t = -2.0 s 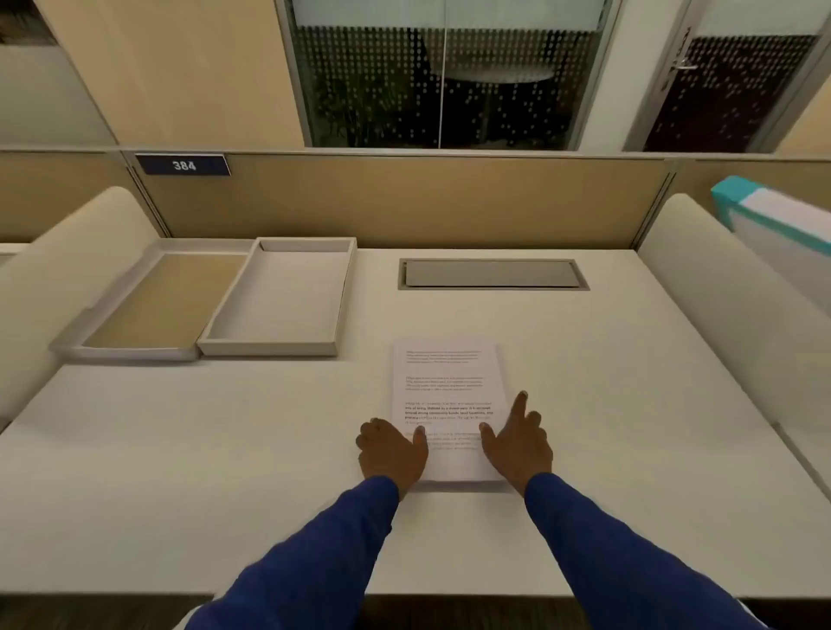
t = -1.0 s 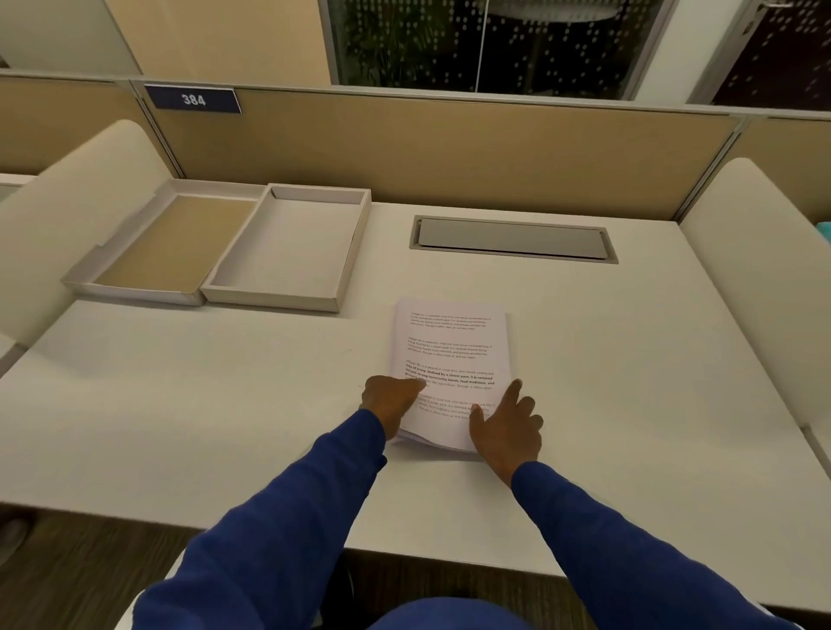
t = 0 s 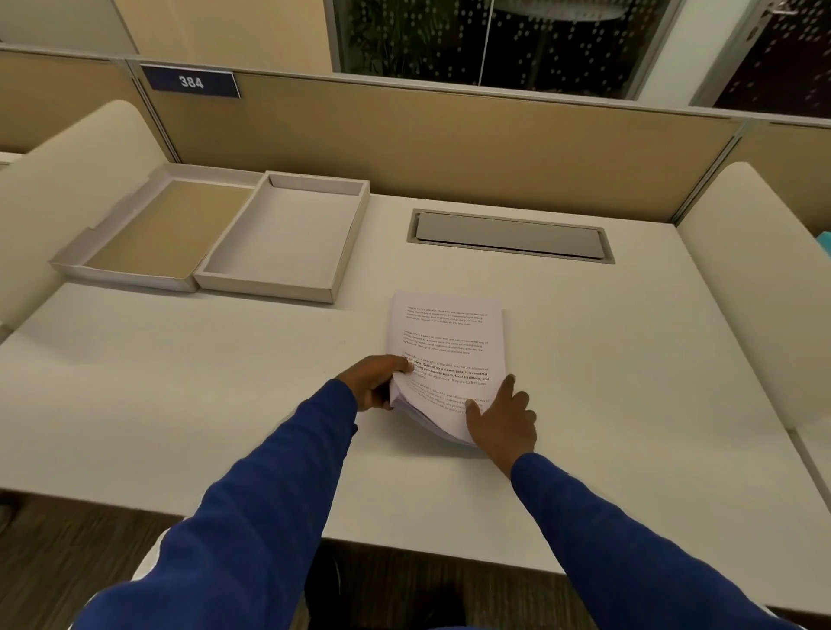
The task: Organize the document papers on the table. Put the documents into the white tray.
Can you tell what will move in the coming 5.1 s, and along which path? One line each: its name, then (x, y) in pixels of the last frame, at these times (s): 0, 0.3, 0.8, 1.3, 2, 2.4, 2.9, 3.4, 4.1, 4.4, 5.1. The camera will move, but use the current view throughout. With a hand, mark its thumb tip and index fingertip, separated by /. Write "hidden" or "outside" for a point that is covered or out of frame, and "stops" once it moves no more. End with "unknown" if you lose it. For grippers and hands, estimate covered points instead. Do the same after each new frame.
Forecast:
stack of printed papers: (448, 366) (450, 350) (457, 336) (459, 340) (460, 335) (457, 338) (458, 340) (452, 333) (330, 266) (291, 226) (293, 228)
left hand: (412, 371)/(410, 373) (414, 364)/(417, 348) (406, 369)/(407, 337) (414, 350)/(404, 317) (391, 239)/(416, 254) (423, 324)/(413, 302) (417, 331)/(408, 309) (402, 354)/(402, 341) (282, 304)/(282, 274) (246, 259)/(250, 233) (256, 253)/(257, 240)
right hand: (469, 401)/(513, 378) (491, 371)/(501, 391) (496, 339)/(495, 320) (498, 339)/(509, 309) (551, 264)/(518, 262) (490, 326)/(507, 298) (491, 335)/(499, 314) (485, 360)/(491, 344) (358, 265)/(365, 263) (318, 242)/(325, 234) (315, 243)/(317, 234)

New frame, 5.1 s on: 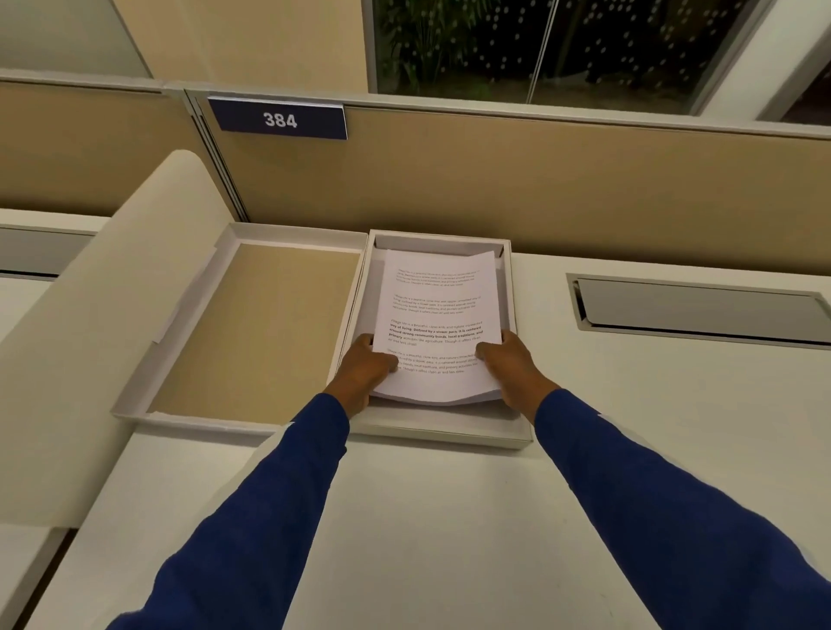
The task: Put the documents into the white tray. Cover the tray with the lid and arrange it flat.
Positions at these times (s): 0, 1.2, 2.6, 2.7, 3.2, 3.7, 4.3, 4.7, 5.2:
green and white box lid with brown inside: (257, 331) (248, 325) (433, 342) (433, 344) (431, 351) (433, 355) stops
left hand: (394, 368)/(386, 342) (267, 417)/(236, 418) (351, 415)/(318, 386) (329, 409)/(310, 396) (309, 435)/(328, 425) (361, 400)/(328, 363) (382, 394)/(341, 357) stops
right hand: (478, 351)/(478, 337) (511, 414)/(526, 380) (526, 401)/(524, 409) (524, 405)/(524, 412) (520, 420)/(522, 423) (486, 399)/(532, 363) (463, 347)/(505, 315) (452, 322)/(490, 294) (464, 393)/(509, 352)

